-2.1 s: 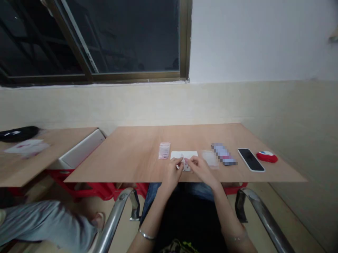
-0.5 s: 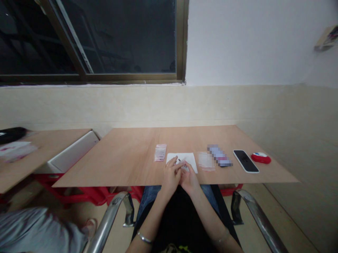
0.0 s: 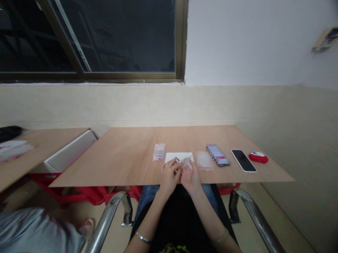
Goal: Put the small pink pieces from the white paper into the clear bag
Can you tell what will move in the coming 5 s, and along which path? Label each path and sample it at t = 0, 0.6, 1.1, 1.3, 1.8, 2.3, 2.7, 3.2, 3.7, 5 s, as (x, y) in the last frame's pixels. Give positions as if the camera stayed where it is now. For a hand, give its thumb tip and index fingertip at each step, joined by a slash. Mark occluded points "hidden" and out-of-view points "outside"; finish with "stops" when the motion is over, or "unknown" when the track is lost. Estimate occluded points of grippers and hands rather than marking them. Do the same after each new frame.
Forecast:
small clear zip bag: (184, 164) (185, 165) (185, 160) (181, 161) (194, 150) (199, 155) hidden hidden hidden (207, 158)
handful of small pink pieces: hidden (180, 168) (176, 172) (176, 174) (177, 178) (169, 174) (168, 173) (167, 172) (170, 170) (174, 165)
left hand: (179, 170)/(184, 166) (182, 172)/(185, 170) (177, 164)/(181, 162) (179, 165)/(180, 162) (179, 174)/(182, 169) (171, 170)/(171, 166) (169, 171)/(165, 173) (167, 169)/(169, 166) (167, 166)/(169, 164) (171, 162)/(171, 159)
right hand: (188, 160)/(182, 160) (192, 157)/(189, 159) (179, 161)/(190, 151) (176, 164)/(191, 150) (194, 147)/(204, 142) (198, 155)/(205, 149) (199, 156)/(203, 151) (198, 155)/(203, 151) (200, 155)/(204, 149) (170, 175)/(169, 172)

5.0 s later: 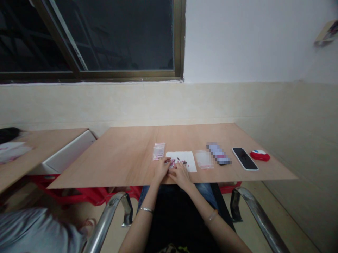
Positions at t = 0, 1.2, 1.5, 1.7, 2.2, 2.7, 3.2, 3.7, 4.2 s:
small clear zip bag: (159, 151) (175, 149) (181, 157) (180, 159) (181, 157) (183, 155) (183, 160) stops
left hand: (171, 161)/(171, 159) (170, 153)/(171, 152) (177, 156)/(178, 154) (177, 156)/(178, 153) (180, 153)/(179, 148) (185, 156)/(187, 154) (187, 158)/(185, 161) (184, 156)/(184, 163) (178, 154)/(178, 159)
right hand: (170, 175)/(169, 172) (188, 151)/(186, 150) (187, 153)/(184, 153) (185, 156)/(182, 158) (185, 156)/(183, 158) (188, 153)/(185, 154) (187, 157)/(185, 159) (183, 154)/(182, 160) (183, 156)/(182, 161)

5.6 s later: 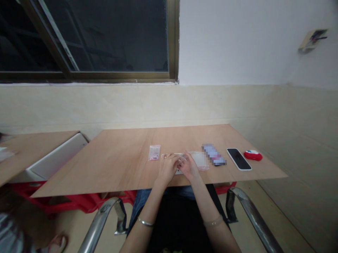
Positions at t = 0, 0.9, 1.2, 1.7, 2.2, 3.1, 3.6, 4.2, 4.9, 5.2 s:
small clear zip bag: (180, 160) (182, 159) (181, 158) (199, 153) (198, 156) hidden hidden hidden hidden hidden
left hand: (179, 164)/(184, 161) (175, 160)/(181, 157) (178, 162)/(181, 158) (173, 176)/(175, 169) unknown
right hand: (185, 152)/(182, 156) (175, 158)/(186, 148) (174, 158)/(186, 147) (198, 156)/(207, 150) (200, 148)/(201, 148) (193, 154)/(196, 148) stops

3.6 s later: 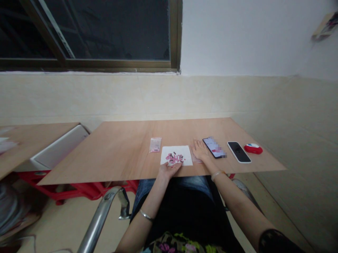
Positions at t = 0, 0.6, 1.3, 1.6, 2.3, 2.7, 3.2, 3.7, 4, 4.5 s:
small clear zip bag: (155, 145) (155, 145) (155, 145) (156, 142) (168, 141) (175, 147) (179, 145) (183, 145) (184, 146) (183, 150)
left hand: (169, 162)/(176, 161) (169, 160)/(177, 160) (157, 147)/(152, 146) (156, 147)/(152, 144) (166, 145)/(166, 142) (172, 150)/(172, 149) (179, 143)/(179, 140) (181, 141)/(180, 133) (184, 144)/(183, 137) (184, 145)/(184, 151)
right hand: (193, 146)/(196, 140) (193, 147)/(196, 140) (191, 147)/(196, 140) (192, 146)/(196, 138) (177, 136)/(175, 137) (180, 143)/(178, 146) (181, 144)/(181, 145) (186, 142)/(182, 143) (186, 143)/(184, 144) (183, 143)/(181, 147)

